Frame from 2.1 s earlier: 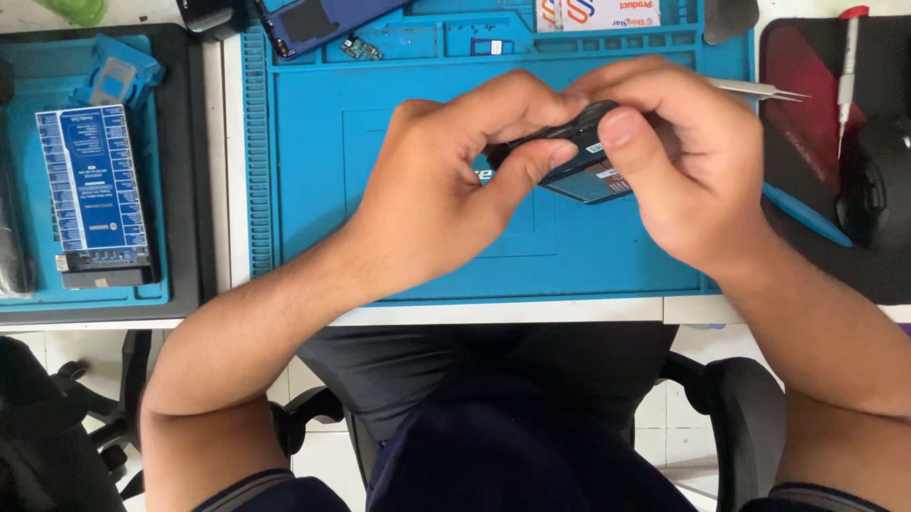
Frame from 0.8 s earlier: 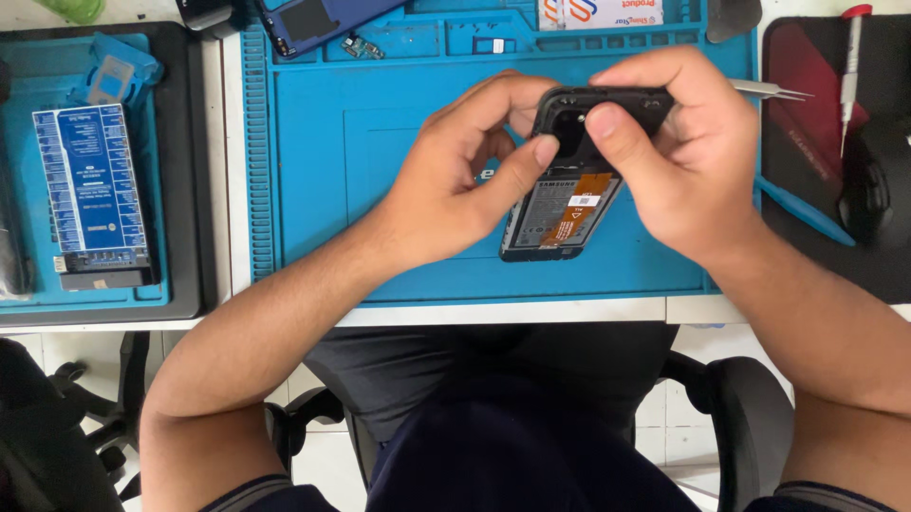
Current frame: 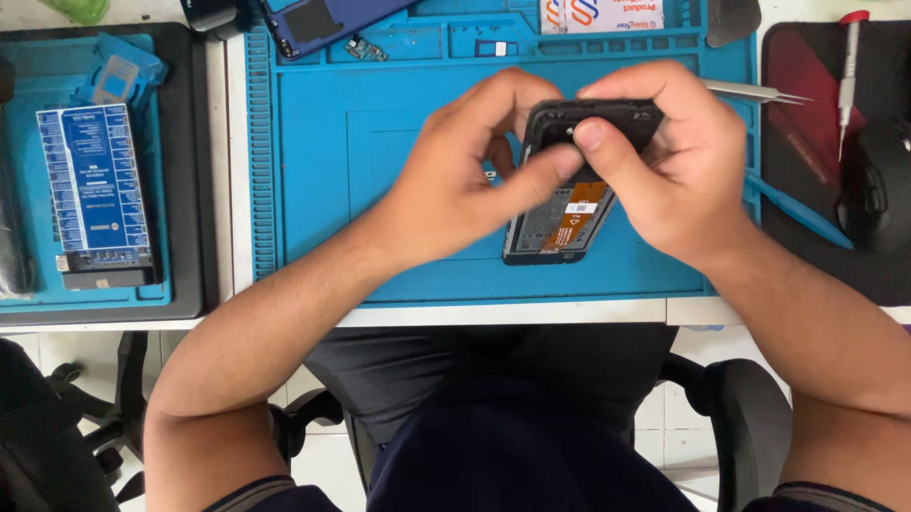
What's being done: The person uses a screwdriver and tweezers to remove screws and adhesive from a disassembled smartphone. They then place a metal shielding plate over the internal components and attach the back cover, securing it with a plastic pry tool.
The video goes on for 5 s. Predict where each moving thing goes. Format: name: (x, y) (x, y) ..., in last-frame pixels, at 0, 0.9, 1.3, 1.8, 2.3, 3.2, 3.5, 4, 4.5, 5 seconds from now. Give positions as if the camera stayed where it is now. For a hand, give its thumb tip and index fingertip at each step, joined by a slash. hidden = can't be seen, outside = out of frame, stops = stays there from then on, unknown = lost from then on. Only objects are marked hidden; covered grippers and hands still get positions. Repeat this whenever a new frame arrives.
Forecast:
blue toothbrush: (763, 188) (763, 188) (754, 181) (663, 118) (654, 148) (681, 108) (652, 166) (681, 105) (664, 164) (727, 156)
left hand: (562, 156)/(556, 126) (549, 151)/(560, 105) (556, 167)/(571, 119) (563, 174)/(573, 112) (566, 173)/(575, 113) (568, 184)/(582, 105) (570, 185)/(582, 109) (572, 189)/(591, 121) (574, 194)/(592, 139) (572, 181)/(586, 120)
right hand: (585, 134)/(593, 108) (592, 113)/(592, 69) (750, 192)/(758, 161) (725, 149)/(674, 129) (711, 148)/(646, 132) (696, 190)/(642, 151) (701, 191)/(635, 152) (701, 174)/(667, 134) (697, 158)/(681, 133) (712, 143)/(705, 123)

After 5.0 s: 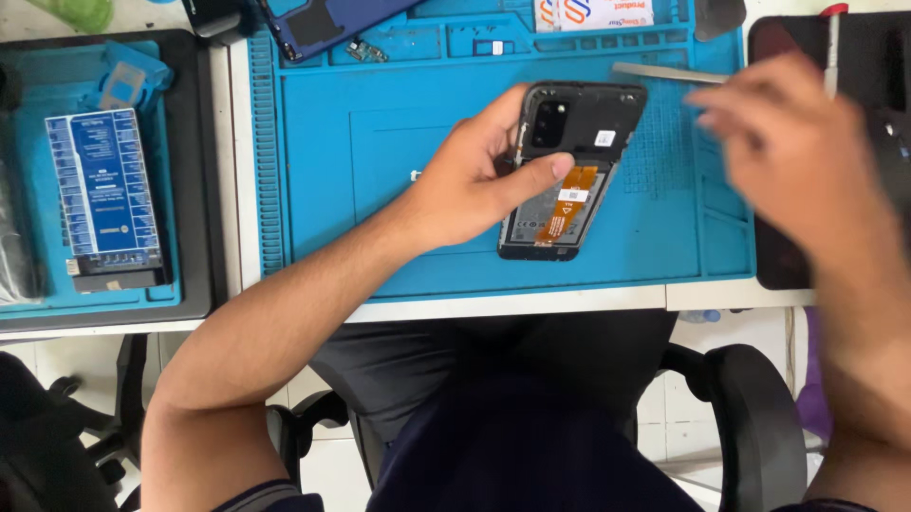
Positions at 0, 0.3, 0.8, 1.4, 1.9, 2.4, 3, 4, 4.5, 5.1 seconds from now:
black smartphone without back cover: (567, 171) (550, 163) (539, 166) (548, 135) (547, 137) (557, 142) (552, 162) (559, 167) (561, 165) (549, 166)
silver metal tweezers: (700, 77) (706, 71) (801, 17) (704, 182) (707, 209) (726, 140) (726, 104) (707, 123) (708, 93) (704, 112)
left hand: (566, 169)/(578, 111) (559, 160)/(572, 79) (556, 151)/(556, 47) (560, 162)/(559, 56) (562, 164)/(565, 50) (570, 162)/(579, 60) (551, 119)/(553, 109) (548, 146)/(562, 111) (551, 141)/(557, 96) (498, 112)/(515, 131)
right hand: (697, 133)/(690, 114) (735, 98)/(728, 73) (748, 48)/(752, 41) (606, 140)/(630, 124) (595, 157)/(615, 141) (654, 134)/(698, 98) (659, 118)/(692, 86) (646, 131)/(691, 91) (670, 116)/(699, 78) (644, 130)/(677, 92)

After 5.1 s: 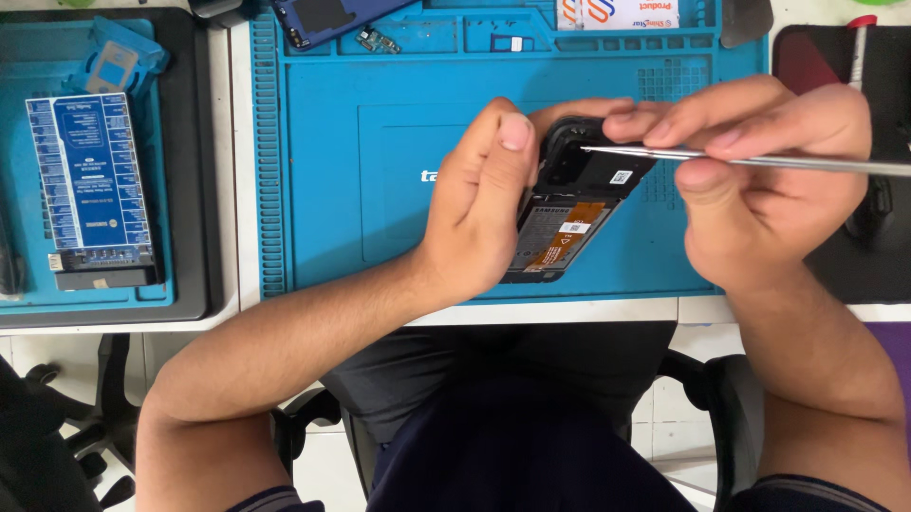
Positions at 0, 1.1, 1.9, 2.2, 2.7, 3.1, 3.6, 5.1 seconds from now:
black smartphone without back cover: (575, 196) (581, 174) (583, 174) (585, 174) (584, 174) (581, 174) (585, 174) (585, 195)
silver metal tweezers: (762, 161) (769, 167) (788, 159) (791, 164) (786, 161) (791, 146) (791, 142) (797, 84)
left hand: (523, 134)/(539, 155) (594, 190)/(576, 128) (596, 188)/(578, 129) (599, 187)/(580, 128) (596, 190)/(579, 128) (593, 187)/(572, 129) (597, 187)/(579, 126) (589, 187)/(599, 114)
right hand: (687, 170)/(726, 128) (693, 162)/(744, 124) (699, 154)/(767, 127) (701, 149)/(767, 125) (693, 150)/(761, 132) (705, 137)/(768, 121) (711, 142)/(770, 126) (756, 165)/(709, 144)

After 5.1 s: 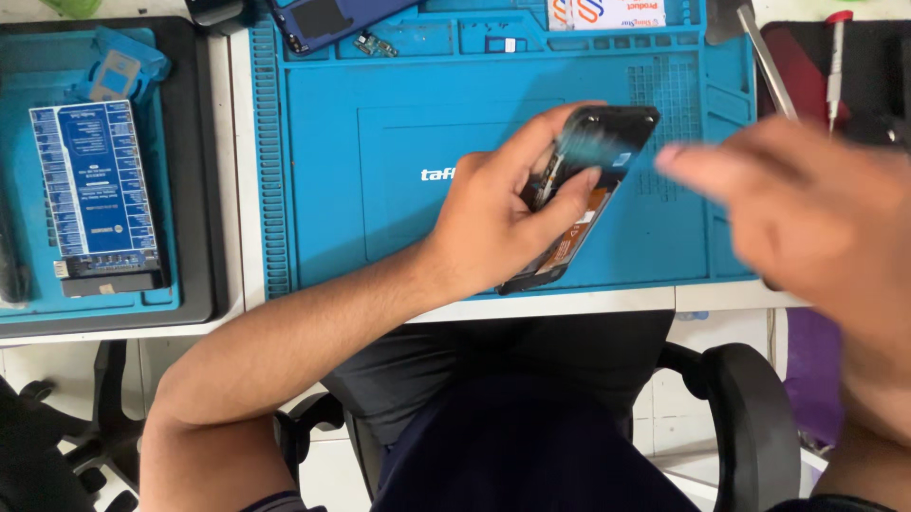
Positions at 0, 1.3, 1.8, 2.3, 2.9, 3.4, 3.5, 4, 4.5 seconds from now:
black smartphone without back cover: (585, 193) (594, 145) (603, 147) (601, 149) (597, 148) (593, 149) (591, 146) (592, 147) (600, 147)
blue toothbrush: (690, 162) (804, 109) (815, 94) (699, 156) (728, 161) (734, 160) (766, 160) (768, 163) (799, 161)
left hand: (588, 185)/(595, 114) (590, 167)/(604, 114) (587, 164)/(605, 121) (589, 158)/(607, 129) (585, 157)/(606, 123) (586, 160)/(607, 124) (585, 160)/(606, 124) (586, 158)/(612, 118) (587, 157)/(604, 120)
right hand: (751, 160)/(704, 140) (787, 138)/(785, 119) (814, 133)/(807, 116) (733, 171)/(717, 163) (748, 170)/(736, 159) (754, 166)/(733, 158) (765, 165)/(739, 155) (758, 169)/(747, 155) (800, 180)/(797, 161)

